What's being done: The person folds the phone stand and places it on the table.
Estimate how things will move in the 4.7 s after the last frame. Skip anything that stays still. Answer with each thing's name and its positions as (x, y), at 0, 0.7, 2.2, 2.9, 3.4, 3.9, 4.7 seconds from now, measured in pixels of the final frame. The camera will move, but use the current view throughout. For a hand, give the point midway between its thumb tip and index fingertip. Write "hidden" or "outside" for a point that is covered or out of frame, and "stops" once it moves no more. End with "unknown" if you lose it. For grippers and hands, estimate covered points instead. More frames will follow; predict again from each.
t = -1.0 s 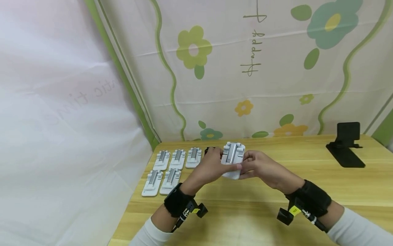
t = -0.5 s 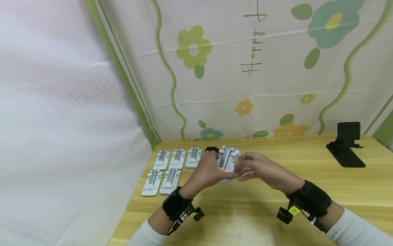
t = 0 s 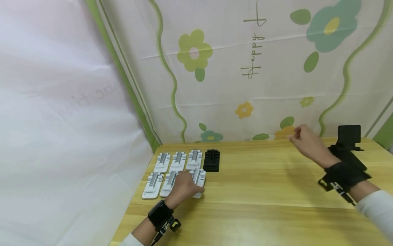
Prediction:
white folding phone stand: (198, 182) (191, 181) stops
black folding phone stand: (348, 146) (344, 151) (246, 161) (245, 154) (245, 158) (244, 158) (238, 162)
left hand: (198, 191) (192, 192) (237, 168) (239, 168) (239, 169) (239, 170) (231, 165)
right hand: (293, 134) (346, 130) (252, 137) (245, 143) (245, 145) (246, 133) (242, 152)

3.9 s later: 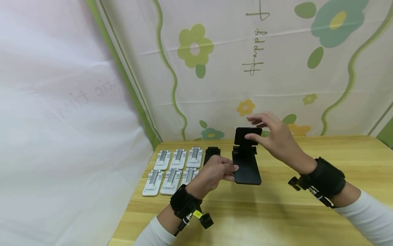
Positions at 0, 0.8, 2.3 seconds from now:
black folding phone stand: (247, 156) (240, 160) (237, 155)
left hand: (240, 169) (232, 163) (225, 154)
right hand: (248, 131) (244, 150) (241, 149)

